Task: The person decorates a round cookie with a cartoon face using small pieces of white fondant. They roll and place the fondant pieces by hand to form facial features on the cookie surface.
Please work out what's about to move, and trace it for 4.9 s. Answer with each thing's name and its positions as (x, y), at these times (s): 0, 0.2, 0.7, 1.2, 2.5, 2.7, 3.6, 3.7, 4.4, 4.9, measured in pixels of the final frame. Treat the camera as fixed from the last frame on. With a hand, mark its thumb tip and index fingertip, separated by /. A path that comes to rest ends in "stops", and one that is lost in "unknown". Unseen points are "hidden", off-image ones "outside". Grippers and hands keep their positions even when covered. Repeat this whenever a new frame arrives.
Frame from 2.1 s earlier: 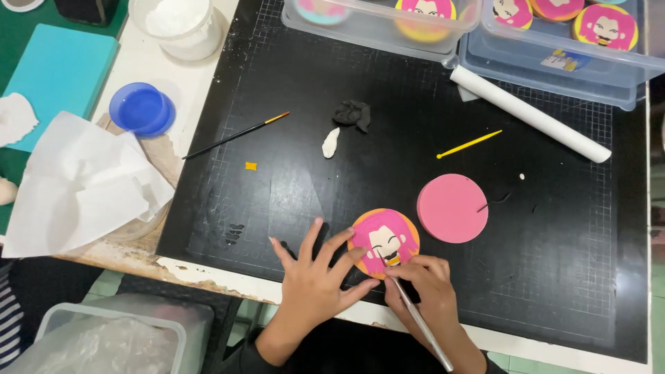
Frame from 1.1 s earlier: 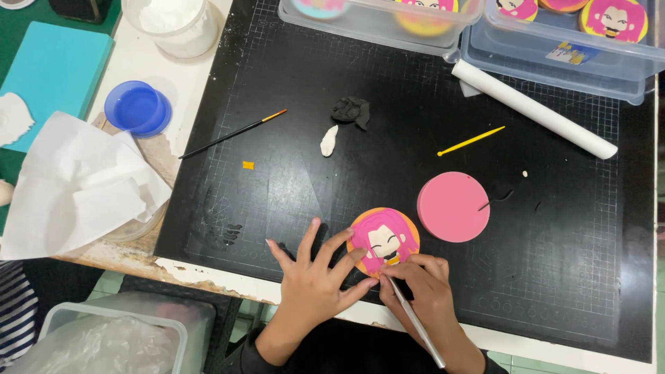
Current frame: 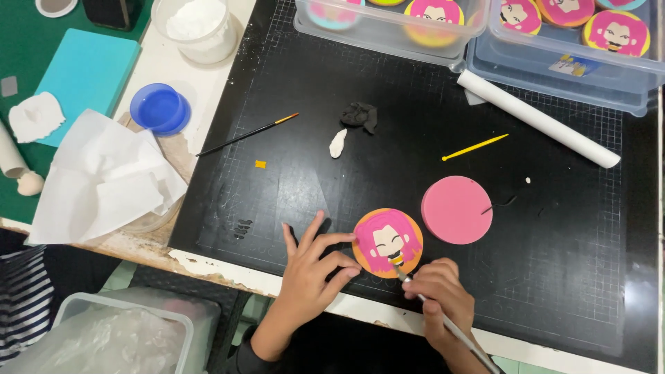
silver craft knife: (447, 322) (413, 297) (405, 296) (418, 291) (435, 283) (423, 288) (420, 284) (416, 285) (424, 282) (428, 284)
left hand: (355, 269)/(354, 273) (350, 257)/(336, 273) (336, 249)/(339, 251) (402, 285)/(380, 238) (403, 279)/(383, 233) (405, 278)/(381, 235) (404, 279)/(379, 234) (403, 278)/(379, 234) (406, 285)/(380, 232) (406, 285)/(379, 232)
right hand: (430, 302)/(404, 289) (390, 280)/(396, 267) (386, 283)/(389, 269) (406, 271)/(400, 262) (421, 265)/(419, 251) (411, 272)/(407, 262) (409, 270)/(406, 258) (403, 270)/(400, 259) (410, 269)/(410, 256) (412, 269)/(412, 257)

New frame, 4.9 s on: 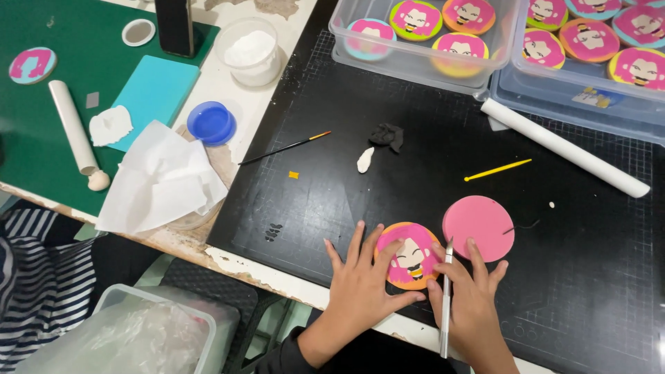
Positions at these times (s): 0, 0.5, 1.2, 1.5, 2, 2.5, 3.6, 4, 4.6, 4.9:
silver craft knife: (447, 299) (432, 303) (440, 298) (443, 298) (443, 298) (443, 298) (442, 297) (437, 302) (426, 310) (433, 308)
left hand: (425, 297)/(400, 243) (421, 292)/(398, 242) (423, 295)/(395, 249) (420, 294)/(395, 255) (419, 294)/(394, 257) stops
right hand: (431, 283)/(431, 271) (415, 289)/(417, 271) (425, 285)/(428, 268) (425, 284)/(431, 268) (426, 284)/(430, 268) (427, 282)/(430, 269) (427, 283)/(429, 269) (421, 289)/(425, 272) (408, 298)/(411, 279) (414, 293)/(415, 279)

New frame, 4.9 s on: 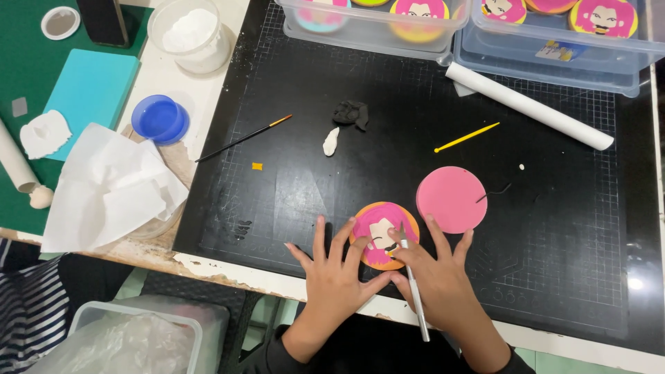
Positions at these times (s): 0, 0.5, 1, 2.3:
silver craft knife: (414, 286) (417, 279) (415, 278) (541, 190)
orange cookie with pink-haired cartoon face: (384, 235) (386, 235) (382, 233) (388, 201)
left hand: (400, 276)/(366, 243) (399, 274)/(368, 240) (403, 272)/(375, 231) (404, 252)/(381, 198)
right hand: (394, 273)/(394, 259) (398, 267)/(399, 251) (398, 267)/(399, 254) (533, 202)/(555, 232)

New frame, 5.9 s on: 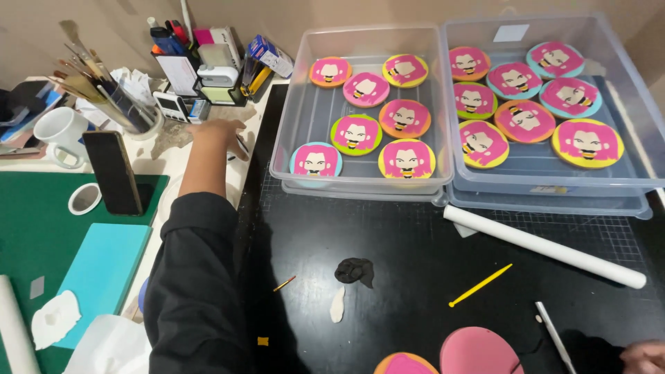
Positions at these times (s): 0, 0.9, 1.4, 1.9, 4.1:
white digital timer: (238, 144) (215, 155) stops
left hand: (248, 158)/(244, 126) outside unknown
right hand: (630, 352)/(615, 338) (602, 364)/(586, 360) outside (592, 373)/(579, 370) (582, 352)/(574, 347)

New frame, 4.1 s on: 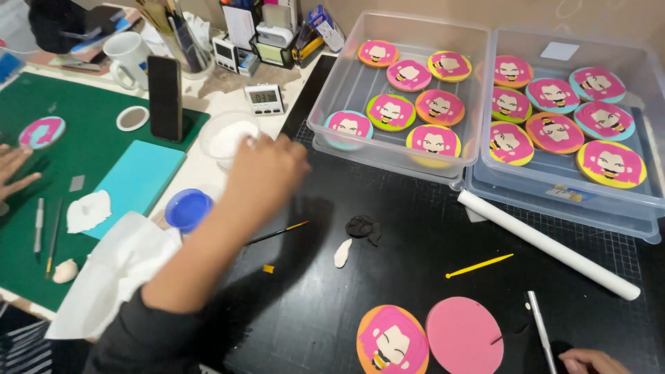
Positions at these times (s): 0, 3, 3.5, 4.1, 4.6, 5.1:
small white fondant lump: (342, 253) (346, 256) (394, 292) (393, 305) (343, 235) (351, 244)
left hand: (304, 170)/(294, 162) (52, 170)/(67, 168) (392, 309)/(396, 267) (405, 325)/(410, 305) (335, 246)/(349, 240) (347, 256)/(359, 244)
right hand: (568, 359)/(561, 354) (363, 254)/(347, 252) (395, 316)/(384, 301) (411, 318)/(404, 313) (395, 328)/(392, 303) (421, 280)/(412, 272)

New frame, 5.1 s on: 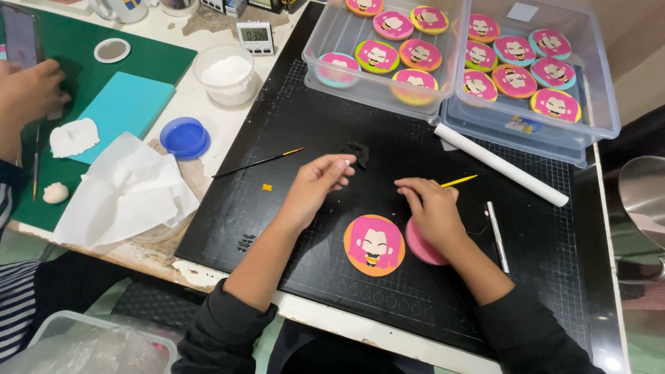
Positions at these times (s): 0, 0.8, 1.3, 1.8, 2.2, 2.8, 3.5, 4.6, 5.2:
small white fondant lump: (344, 163) (368, 208) (368, 208) (334, 185) (331, 188) (333, 193) stops
left hand: (344, 164)/(353, 158) (385, 216)/(389, 211) (384, 214)/(389, 212) (341, 190)/(342, 181) (348, 188)/(348, 175) (379, 282)/(361, 219) (392, 287)/(350, 225) (379, 282)/(361, 253) (379, 283)/(359, 250)
right hand: (403, 191)/(396, 186) (390, 211)/(385, 209) (391, 211)/(388, 211) (406, 210)/(409, 198) (408, 225)/(402, 213) (412, 233)/(401, 221) (406, 253)/(384, 244) (409, 253)/(385, 240) (399, 257)/(376, 247)

